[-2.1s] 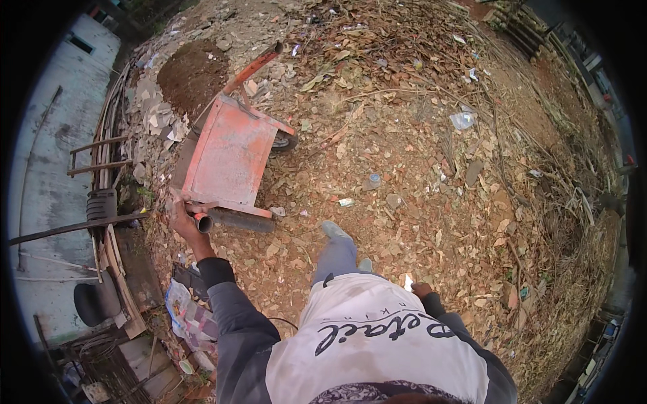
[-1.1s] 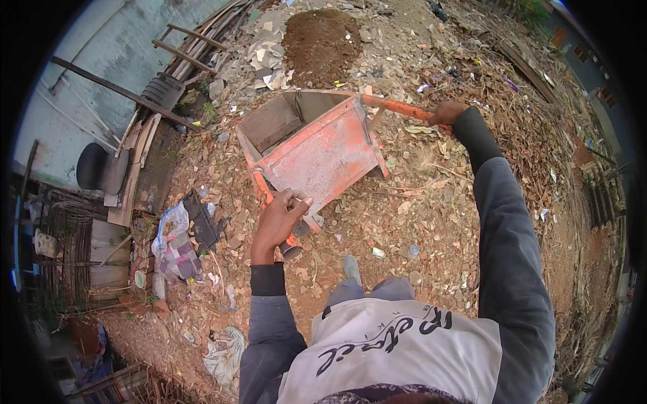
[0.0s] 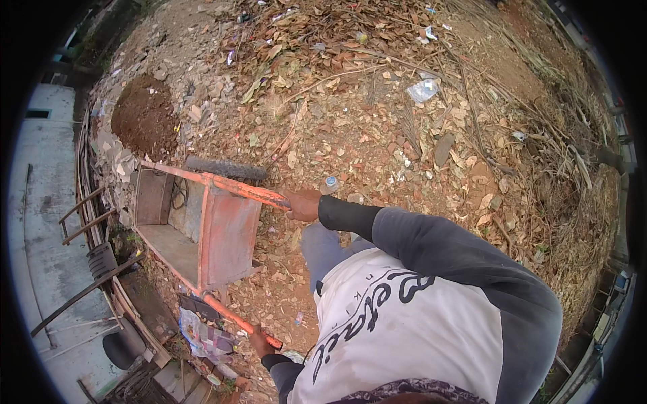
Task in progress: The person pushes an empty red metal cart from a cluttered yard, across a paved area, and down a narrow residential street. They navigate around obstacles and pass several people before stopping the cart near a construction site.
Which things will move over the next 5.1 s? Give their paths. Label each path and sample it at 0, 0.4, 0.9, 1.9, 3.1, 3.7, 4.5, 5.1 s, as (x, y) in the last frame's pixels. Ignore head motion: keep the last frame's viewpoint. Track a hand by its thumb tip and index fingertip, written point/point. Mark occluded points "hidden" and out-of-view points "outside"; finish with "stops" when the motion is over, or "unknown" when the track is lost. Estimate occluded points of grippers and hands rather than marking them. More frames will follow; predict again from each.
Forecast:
red metal cart: (202, 227) (206, 219) (204, 190) (235, 158) (247, 137) (235, 127) (207, 237) (217, 322)
left hand: (259, 323)/(260, 326) (276, 317)/(278, 320) (274, 304)/(279, 310) (356, 247)/(361, 251) (393, 138)/(400, 142) (345, 80)/(353, 86) (283, 148)/(295, 154) (264, 244)/(279, 247)
right hand: (293, 214)/(294, 193) (303, 187)/(300, 168) (277, 149)/(276, 138) (318, 94)/(305, 90) (298, 46)/(287, 48) (233, 50)/(223, 53) (180, 138)/(172, 141) (169, 231)/(164, 234)

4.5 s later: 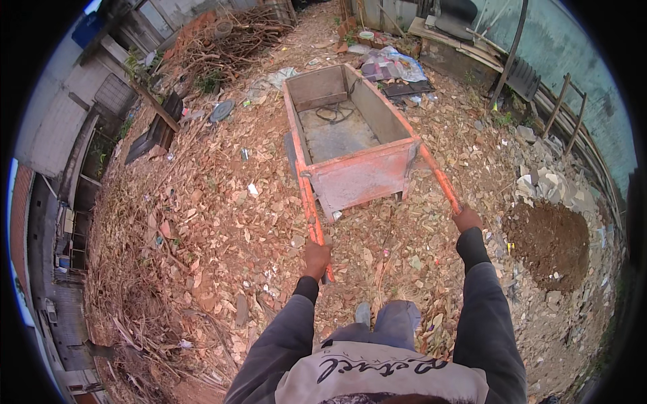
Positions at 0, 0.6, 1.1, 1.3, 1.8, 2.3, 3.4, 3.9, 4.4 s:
red metal cart: (351, 141) (322, 86) (303, 61) (293, 59) (277, 52) (279, 40) (277, 19) (269, 16) (281, 8)
left hand: (327, 247)/(317, 246) (313, 165)/(303, 169) (305, 136)/(294, 140) (299, 130)/(288, 134) (253, 121)/(245, 123) (257, 96)/(249, 97) (245, 55)/(241, 56) (244, 41)/(241, 42) (260, 26)/(257, 27)
right hand: (452, 216)/(462, 209) (418, 127)/(424, 122) (389, 96)/(397, 92) (381, 88)/(388, 86) (337, 89)/(347, 87) (332, 68)/(342, 66) (306, 43)/(314, 43) (297, 33)/(302, 34) (310, 22)/(315, 23)

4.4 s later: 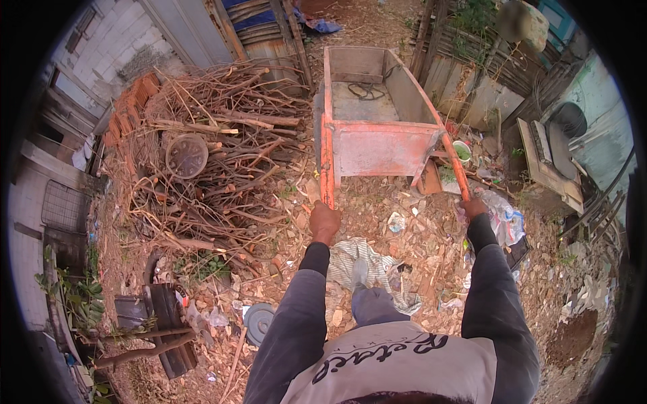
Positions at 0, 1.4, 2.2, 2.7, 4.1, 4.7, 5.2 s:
red metal cart: (374, 116) (353, 34) (361, 19) (370, 11) outside outside outside
left hand: (336, 210)/(321, 205) (309, 71)/(301, 72) (314, 50)/(308, 51) (321, 36)/(316, 37) (337, 5)/(332, 5) outside outside
right hand: (460, 204)/(467, 203) (409, 90)/(418, 94) (396, 58)/(403, 62) (396, 41)/(401, 44) (389, 5)/(394, 8) (393, 0)/(397, 3) outside

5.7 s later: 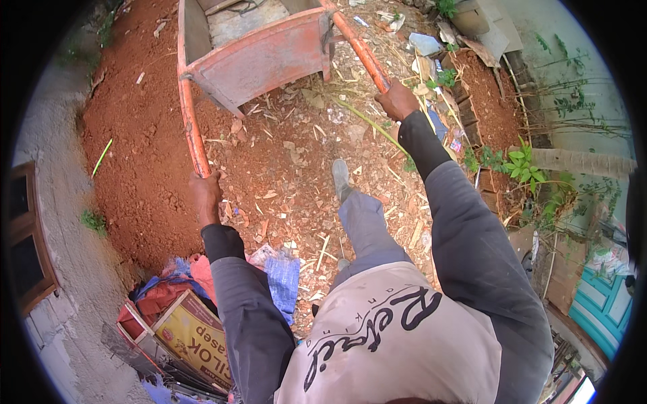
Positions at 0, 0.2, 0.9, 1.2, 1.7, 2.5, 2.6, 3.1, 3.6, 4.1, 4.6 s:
red metal cart: (255, 35) (246, 15) outside outside outside hidden hidden hidden hidden hidden hidden
left hand: (218, 171)/(209, 174) (204, 138)/(194, 143) (180, 56)/(171, 63) (173, 36)/(165, 42) (162, 7)/(156, 12) outside outside unknown
right hand: (378, 97)/(390, 90) (357, 60)/(371, 54) outside outside outside outside outside unknown

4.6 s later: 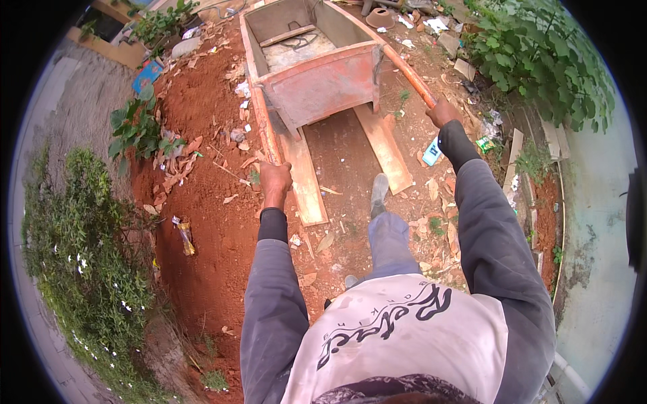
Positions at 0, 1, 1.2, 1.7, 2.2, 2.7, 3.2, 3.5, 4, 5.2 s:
red metal cart: (313, 61) outside outside outside outside outside outside outside outside outside
left hand: (287, 162)/(277, 166) (228, 52)/(220, 57) (228, 32)/(221, 37) outside/(222, 3) outside outside outside outside outside outside
right hand: (427, 111)/(438, 106) (327, 11)/(337, 7) outside outside outside outside outside outside outside outside

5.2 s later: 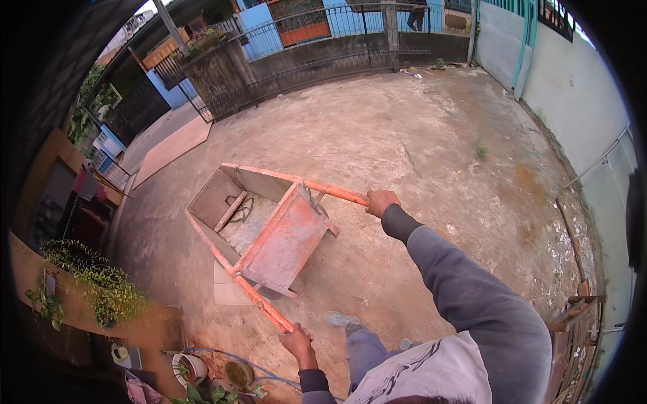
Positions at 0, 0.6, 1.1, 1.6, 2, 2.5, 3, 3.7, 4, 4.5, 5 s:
red metal cart: (263, 227) (202, 190) (177, 171) (159, 167) (152, 164) (147, 160) (141, 149) (145, 138) (147, 135) (153, 131) (156, 128)
left hand: (298, 323)/(290, 326) (228, 271)/(222, 275) (186, 229)/(184, 234) (166, 200)/(165, 206) (156, 199)/(155, 204) (144, 198)/(144, 202) (137, 178)/(138, 184) (135, 168)/(135, 173) (137, 164)/(136, 168) (144, 152)/(143, 156) (146, 149)/(145, 152)
right hand: (369, 210)/(374, 201) (280, 176)/(285, 170) (228, 154)/(232, 150) (202, 143)/(207, 137) (190, 148)/(195, 143) (173, 155)/(177, 153) (166, 142)/(169, 141) (159, 136)/(162, 136) (160, 133)/(163, 133) (168, 128)/(171, 128) (167, 126)/(170, 125)

